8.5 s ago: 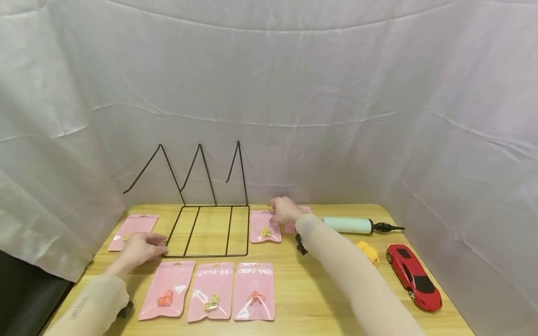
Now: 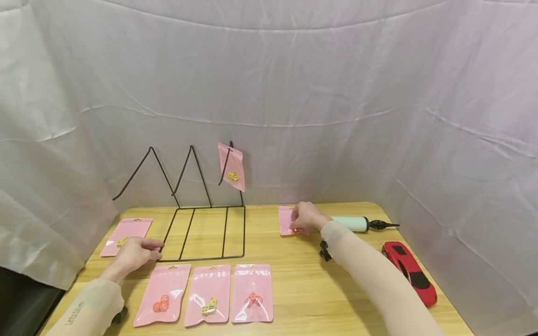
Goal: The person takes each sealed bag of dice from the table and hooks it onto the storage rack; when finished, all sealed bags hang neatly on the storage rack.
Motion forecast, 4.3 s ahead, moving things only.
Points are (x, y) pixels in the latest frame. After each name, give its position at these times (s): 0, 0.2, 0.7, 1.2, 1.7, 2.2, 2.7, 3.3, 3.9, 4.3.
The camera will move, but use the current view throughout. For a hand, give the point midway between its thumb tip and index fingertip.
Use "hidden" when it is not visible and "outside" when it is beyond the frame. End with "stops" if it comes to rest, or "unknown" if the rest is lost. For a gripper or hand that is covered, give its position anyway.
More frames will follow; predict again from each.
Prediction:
pink bag of red dice: (288, 221) (291, 223) (291, 224) (292, 223) (292, 224) (285, 222) (284, 220) (278, 218) (262, 220) (244, 219)
right hand: (293, 226) (294, 224) (295, 219) (297, 215) (299, 208) (291, 207) (286, 209) (282, 205) (270, 205) (252, 203)

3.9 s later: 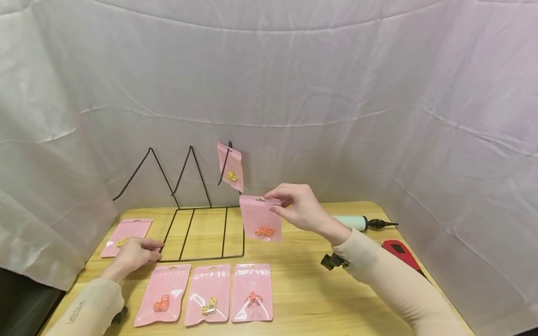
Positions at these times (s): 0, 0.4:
pink bag of red dice: (261, 219) (243, 219)
right hand: (269, 204) (251, 203)

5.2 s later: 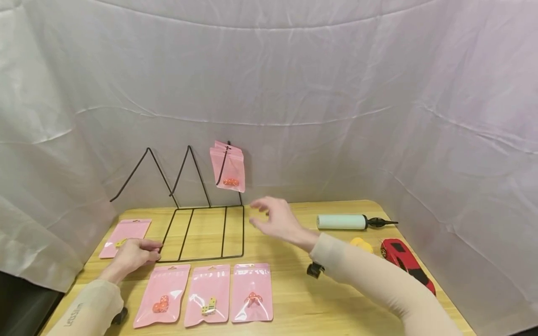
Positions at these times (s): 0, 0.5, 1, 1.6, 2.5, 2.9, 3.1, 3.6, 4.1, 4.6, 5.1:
pink bag of red dice: (253, 293) (253, 293) (253, 293) (262, 299) (262, 282) (253, 265) (246, 258) (228, 244) (209, 231) (188, 226) (174, 219)
right hand: (252, 213) (262, 268) (263, 276) (268, 274) (269, 263) (261, 251) (255, 244) (236, 230) (218, 217) (198, 210) (184, 203)

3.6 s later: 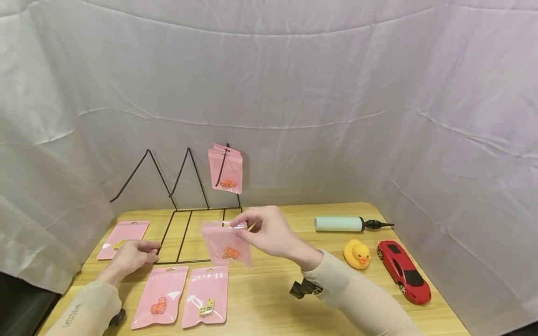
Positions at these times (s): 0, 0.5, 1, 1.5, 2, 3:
pink bag of red dice: (227, 244) (208, 231) (187, 226) (174, 218) (176, 215) (182, 192)
right hand: (235, 230) (217, 218) (197, 210) (183, 203) (185, 197) (192, 183)

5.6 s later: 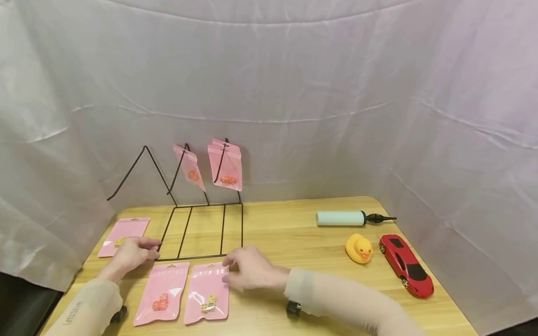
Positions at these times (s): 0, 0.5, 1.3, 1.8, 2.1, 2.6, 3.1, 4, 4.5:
pink bag of yellow dice: (208, 292) (213, 295) (218, 302) (220, 301) (224, 296) (220, 287) (216, 275) (192, 237) (174, 227)
right hand: (224, 272) (227, 281) (224, 280) (229, 277) (231, 274) (225, 262) (222, 250) (204, 218) (188, 207)

